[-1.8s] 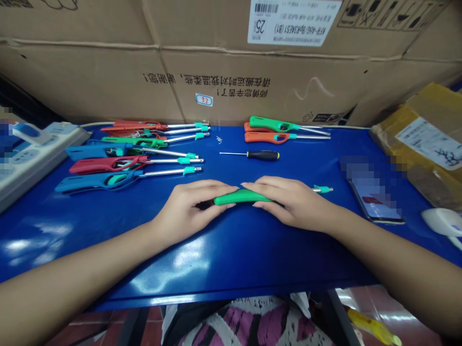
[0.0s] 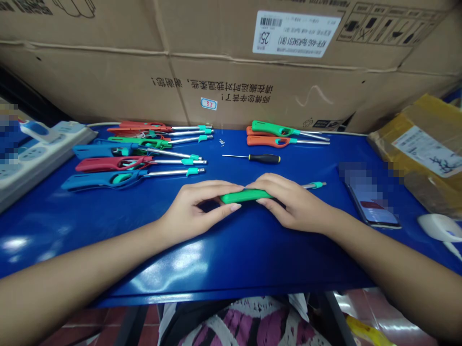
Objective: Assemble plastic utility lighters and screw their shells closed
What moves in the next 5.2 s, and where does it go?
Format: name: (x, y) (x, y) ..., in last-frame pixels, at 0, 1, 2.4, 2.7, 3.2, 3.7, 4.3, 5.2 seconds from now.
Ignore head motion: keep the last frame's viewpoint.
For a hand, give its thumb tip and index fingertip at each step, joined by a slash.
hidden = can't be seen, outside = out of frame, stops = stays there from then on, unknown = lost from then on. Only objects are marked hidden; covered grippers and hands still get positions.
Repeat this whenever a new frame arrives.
green utility lighter: (250, 195) (240, 190) (246, 194) (245, 196) (250, 201) (263, 209) stops
black and yellow screwdriver: (261, 159) (261, 159) (261, 159) (255, 159) (252, 159) (275, 146) (274, 165) (273, 169)
small metal screw: hidden hidden hidden hidden (217, 146) (226, 141) (221, 184) (224, 193)
left hand: (239, 208)/(247, 194) (231, 198)/(233, 188) (234, 205)/(237, 191) (225, 212)/(228, 198) (229, 213)/(234, 199) (238, 217)/(244, 199) (231, 194)/(233, 183) (232, 199)/(235, 196)
right hand: (258, 203)/(243, 195) (260, 197)/(256, 190) (269, 178)/(262, 172) (262, 166)/(258, 158) (252, 164)/(251, 158) (274, 149)/(280, 149) (282, 144)/(282, 160) (279, 147)/(282, 163)

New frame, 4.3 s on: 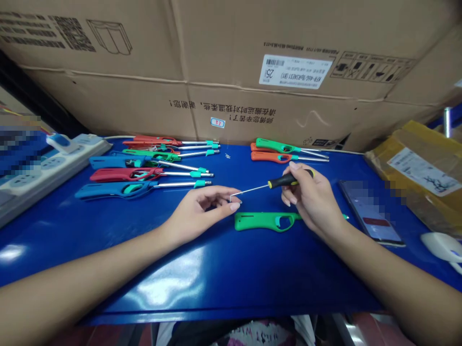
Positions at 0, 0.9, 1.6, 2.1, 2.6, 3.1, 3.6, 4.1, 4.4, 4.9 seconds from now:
black and yellow screwdriver: (283, 181) (283, 184) (283, 188) (287, 178) (257, 176) (259, 176) (258, 179) (252, 187) (249, 182) (262, 191)
small metal screw: (231, 197) (233, 205) (235, 207) (231, 217) (225, 217) (229, 218) (231, 218) hidden hidden hidden
left hand: (240, 206)/(241, 195) (241, 211)/(243, 209) (238, 214)/(242, 211) (247, 228)/(247, 201) (242, 231)/(246, 216) (242, 231)/(246, 215) (242, 231)/(246, 216) (243, 231)/(252, 217) stops
right hand: (288, 162)/(288, 176) (286, 165)/(288, 179) (284, 169)/(289, 183) (289, 150)/(292, 167) (241, 156)/(254, 174) (242, 159)/(255, 178) (241, 170)/(247, 175) (237, 188)/(243, 185) (245, 192)/(237, 184) (246, 198)/(241, 185)

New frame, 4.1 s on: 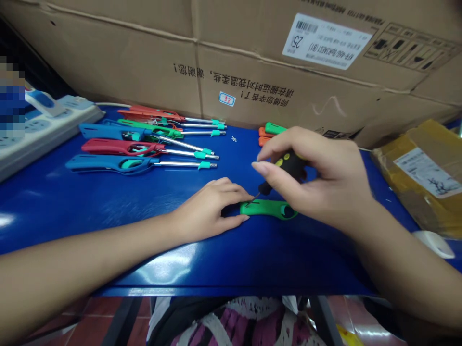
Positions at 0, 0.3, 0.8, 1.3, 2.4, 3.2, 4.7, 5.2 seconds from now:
right hand: (258, 171)/(262, 169) (267, 176)/(256, 167) (265, 183)/(259, 169) (276, 184)/(260, 159) (272, 175)/(259, 162) (275, 182)/(255, 163) (287, 185)/(256, 169) (282, 193)/(264, 177)

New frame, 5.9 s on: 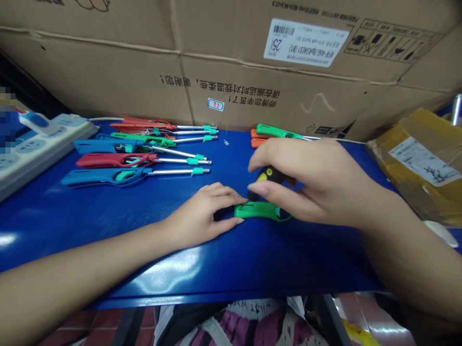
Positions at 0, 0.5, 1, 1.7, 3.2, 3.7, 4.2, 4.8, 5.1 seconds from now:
green utility lighter: (269, 210) (268, 207) (267, 206) (262, 208) (257, 206) (257, 206) (256, 205) (258, 204) (267, 199)
black and yellow screwdriver: (266, 179) (263, 177) (263, 177) (266, 177) (252, 186) (264, 181) (249, 181) (249, 179) (255, 187)
right hand: (258, 189)/(252, 179) (259, 190)/(241, 176) (263, 189)/(238, 180) (251, 189)/(249, 173) (250, 199)/(235, 186) (247, 194)/(252, 186) (253, 193)/(212, 173) (253, 189)/(232, 176) (234, 202)/(240, 187)

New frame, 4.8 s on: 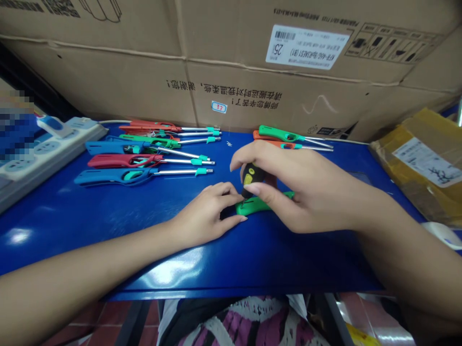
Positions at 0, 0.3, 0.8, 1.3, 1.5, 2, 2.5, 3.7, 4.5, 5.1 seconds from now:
green utility lighter: (260, 204) (269, 198) (266, 201) (256, 208) (259, 208) (257, 205) (249, 182) (246, 189) (245, 189) (253, 188)
black and yellow screwdriver: (252, 178) (258, 185) (249, 186) (304, 141) (283, 163) (279, 167) stops
left hand: (246, 218)/(249, 206) (245, 216)/(247, 206) (246, 214)/(245, 207) (227, 217)/(234, 203) (240, 219)/(243, 198) (240, 210)/(245, 198) (235, 190)/(237, 179) (239, 189)/(223, 213) (241, 189)/(226, 205) (240, 195)/(241, 187)
right hand: (256, 188)/(235, 175) (238, 199)/(243, 186) (236, 204)/(237, 184) (303, 137)/(309, 135) (288, 165)/(287, 158) (288, 170)/(286, 161) (315, 185)/(309, 185) (285, 190)/(279, 190) (279, 190)/(270, 189) (272, 196)/(268, 188)

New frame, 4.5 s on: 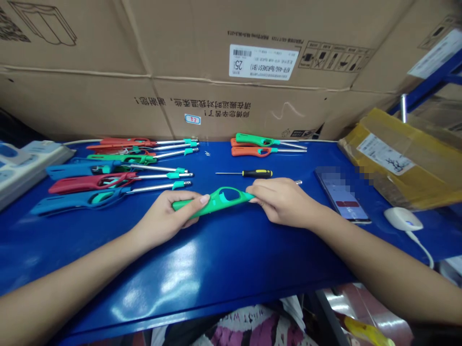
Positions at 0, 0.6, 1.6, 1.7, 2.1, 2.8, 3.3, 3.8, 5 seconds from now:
green utility lighter: (219, 200) (228, 198) (223, 195) (212, 178) (240, 159) (259, 147) stops
black and yellow screwdriver: (254, 174) (254, 174) (254, 174) (254, 174) (254, 174) (254, 174) (255, 173) (262, 174) (264, 176)
blue utility lighter: (90, 201) (90, 201) (90, 201) (90, 201) (90, 201) (90, 201) (90, 201) (90, 201) (170, 211)
left hand: (214, 200)/(202, 218) (215, 206)/(218, 198) (205, 187)/(207, 195) (192, 172)/(196, 181) (223, 148)/(226, 160) (252, 152)/(246, 148) (252, 151)/(247, 140) (209, 180)/(215, 176) (178, 228)/(196, 205)
right hand: (254, 196)/(247, 196) (249, 203)/(246, 195) (248, 192)/(251, 190) (253, 182)/(251, 176) (262, 174)/(256, 172) (260, 181)/(253, 172) (263, 180)/(255, 172) (269, 178)/(266, 173) (261, 217)/(262, 218)

